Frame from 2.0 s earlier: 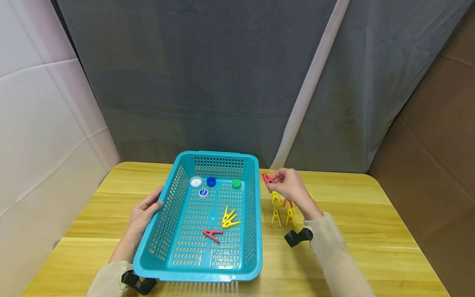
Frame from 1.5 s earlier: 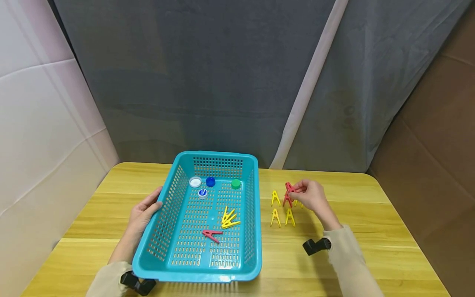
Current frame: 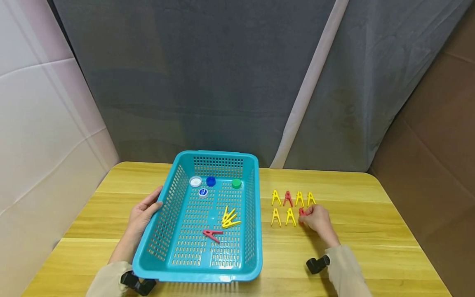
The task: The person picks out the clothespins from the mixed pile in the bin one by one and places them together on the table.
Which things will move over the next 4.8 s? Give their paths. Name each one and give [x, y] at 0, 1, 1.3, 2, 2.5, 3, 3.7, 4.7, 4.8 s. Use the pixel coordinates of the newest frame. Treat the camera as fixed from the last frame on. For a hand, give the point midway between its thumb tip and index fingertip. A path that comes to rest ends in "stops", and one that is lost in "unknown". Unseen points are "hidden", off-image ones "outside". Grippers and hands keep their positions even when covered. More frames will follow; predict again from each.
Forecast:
red clothespin: [212, 235] [212, 235] [212, 235] [212, 235] [212, 235] [212, 235] [212, 236] [202, 220] [201, 219]
right hand: [292, 218] [280, 191] [262, 182] [214, 187] [198, 198] [194, 216] [196, 230] [188, 213] [185, 212]

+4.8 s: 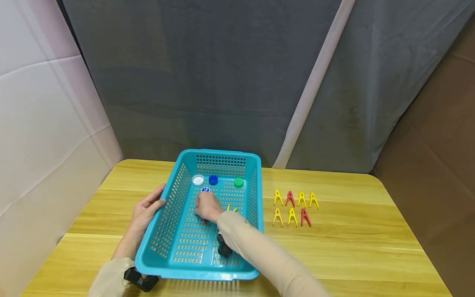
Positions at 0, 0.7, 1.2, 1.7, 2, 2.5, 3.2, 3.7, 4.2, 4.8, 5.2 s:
red clothespin: [203, 218] [197, 212] [197, 210] [196, 205] [195, 198] [204, 188] [231, 181] [256, 181] [285, 184] [311, 197] [318, 208]
right hand: [187, 210] [188, 214] [190, 217] [189, 211] [187, 203] [194, 192] [221, 187] [245, 185] [274, 187] [299, 201] [306, 212]

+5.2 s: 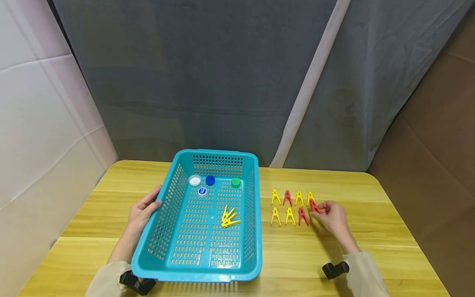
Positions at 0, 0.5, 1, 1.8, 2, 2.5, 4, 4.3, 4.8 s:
red clothespin: [315, 207] [316, 215] [315, 216] stops
right hand: [304, 211] [305, 219] [304, 221] [291, 195] [280, 189] [247, 178] [208, 191] [211, 203] [219, 208]

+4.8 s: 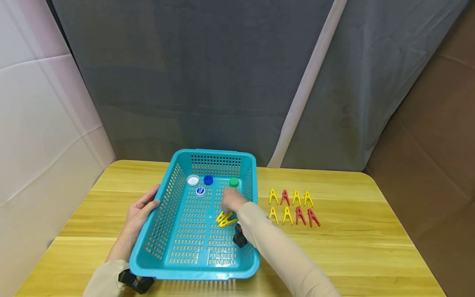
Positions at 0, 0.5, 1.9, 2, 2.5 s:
yellow clothespin: [223, 216] [212, 218] [200, 201] [200, 198] [207, 189]
right hand: [217, 207] [207, 210] [195, 205] [194, 204] [201, 195]

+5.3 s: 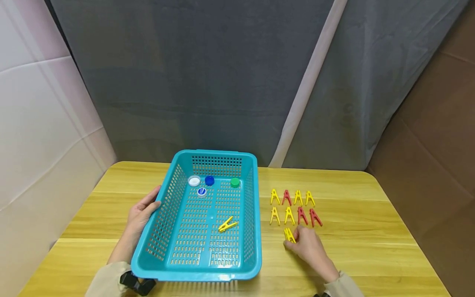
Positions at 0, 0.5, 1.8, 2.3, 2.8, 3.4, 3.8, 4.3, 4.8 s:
yellow clothespin: [227, 225] [227, 225] [227, 225] [227, 225] [227, 226] [221, 226] [215, 217] [212, 204] [214, 194]
right hand: [279, 241] [277, 223] [203, 198] [202, 209] [212, 221] [218, 221] [212, 217] [207, 208] [207, 200]

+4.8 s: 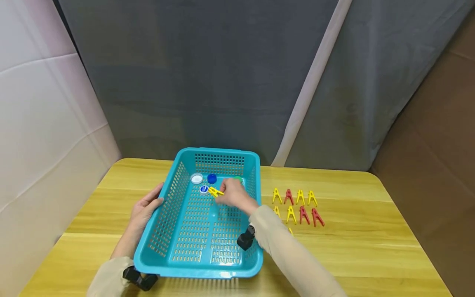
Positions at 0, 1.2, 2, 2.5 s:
yellow clothespin: [216, 192] [262, 181] [298, 213] [307, 230]
right hand: [209, 197] [255, 186] [289, 217] [298, 234]

